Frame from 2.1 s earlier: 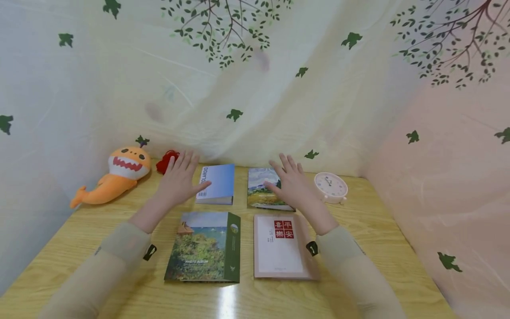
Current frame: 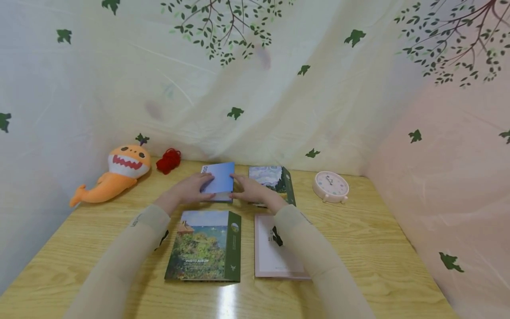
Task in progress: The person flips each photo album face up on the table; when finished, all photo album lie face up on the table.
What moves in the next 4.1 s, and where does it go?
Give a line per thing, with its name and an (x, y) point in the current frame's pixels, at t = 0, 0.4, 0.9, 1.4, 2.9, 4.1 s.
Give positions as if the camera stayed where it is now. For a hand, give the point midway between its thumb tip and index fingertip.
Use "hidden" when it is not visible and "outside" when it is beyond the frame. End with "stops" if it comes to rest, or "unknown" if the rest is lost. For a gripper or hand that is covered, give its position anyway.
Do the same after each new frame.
left hand: (216, 185) (216, 181) (219, 178) (221, 176) (211, 177) (201, 185)
right hand: (230, 184) (231, 182) (232, 175) (232, 173) (222, 176) (223, 195)

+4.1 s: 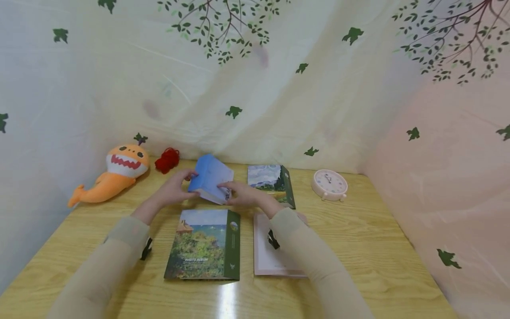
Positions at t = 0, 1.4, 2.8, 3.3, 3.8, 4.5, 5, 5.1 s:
left hand: (200, 184) (202, 189) (257, 186) (267, 194) (262, 197) (260, 195) stops
right hand: (221, 194) (228, 195) (287, 189) (289, 194) (288, 196) (287, 195) stops

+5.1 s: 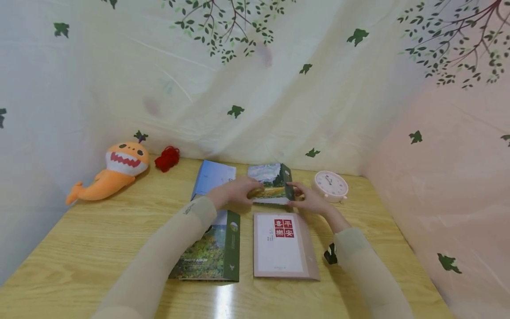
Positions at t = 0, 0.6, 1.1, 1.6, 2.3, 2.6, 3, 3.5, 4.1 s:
photo album with wheat field painting cover: (270, 183) (270, 181) (270, 178) (270, 176) (275, 172) (279, 171) (271, 173) (266, 175) (268, 177)
left hand: (260, 194) (267, 193) (273, 186) (280, 183) (283, 175) (281, 173) (272, 172) (264, 174) (262, 183)
right hand: (288, 193) (286, 189) (285, 182) (286, 176) (290, 166) (287, 167) (276, 172) (270, 181) (277, 192)

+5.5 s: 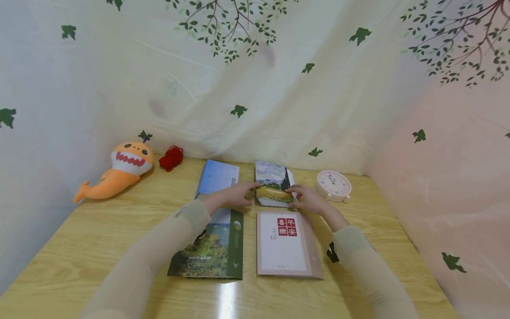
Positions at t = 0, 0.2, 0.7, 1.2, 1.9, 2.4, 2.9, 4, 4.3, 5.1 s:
green photo album with seaside painting cover: (208, 244) (208, 244) (208, 244) (208, 244) (208, 243) (208, 243) (209, 242) (217, 240) (221, 237) (230, 229)
left hand: (259, 194) (258, 194) (254, 195) (238, 206) (231, 217) (231, 218) (232, 217) (233, 208) (232, 205) (232, 196)
right hand: (287, 198) (287, 199) (278, 199) (260, 217) (238, 252) (235, 259) (235, 258) (238, 253) (238, 251) (237, 247)

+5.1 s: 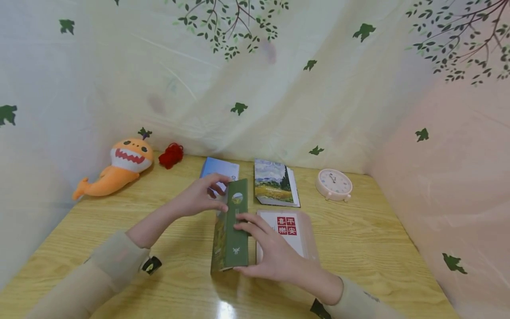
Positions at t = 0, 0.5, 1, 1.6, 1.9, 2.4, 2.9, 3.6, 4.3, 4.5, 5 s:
green photo album with seaside painting cover: (229, 229) (228, 229) (221, 231) (215, 234) (212, 235) (216, 238) (222, 239) (224, 240) (221, 241) (218, 242) (214, 242)
left hand: (232, 195) (224, 197) (220, 197) (213, 199) (209, 200) (205, 207) (210, 209) (209, 211) (205, 215) (202, 216) (197, 215)
right hand: (235, 247) (227, 241) (225, 239) (225, 251) (224, 253) (227, 258) (234, 257) (235, 257) (235, 260) (233, 260) (227, 259)

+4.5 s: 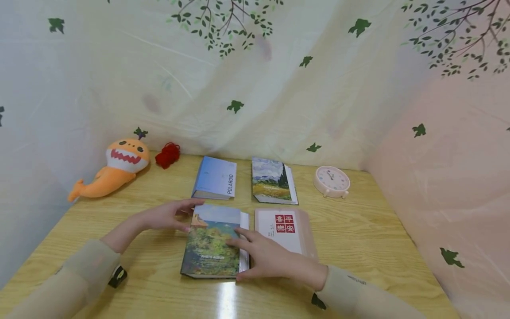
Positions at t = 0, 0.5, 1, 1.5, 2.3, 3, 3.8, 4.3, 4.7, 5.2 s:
left hand: (199, 215) (195, 215) (194, 209) (213, 202) (266, 211) (282, 217) (280, 216) (279, 214) (276, 210) (274, 203)
right hand: (231, 259) (225, 259) (240, 252) (272, 238) (297, 249) (302, 257) (303, 255) (304, 252) (303, 246) (299, 241)

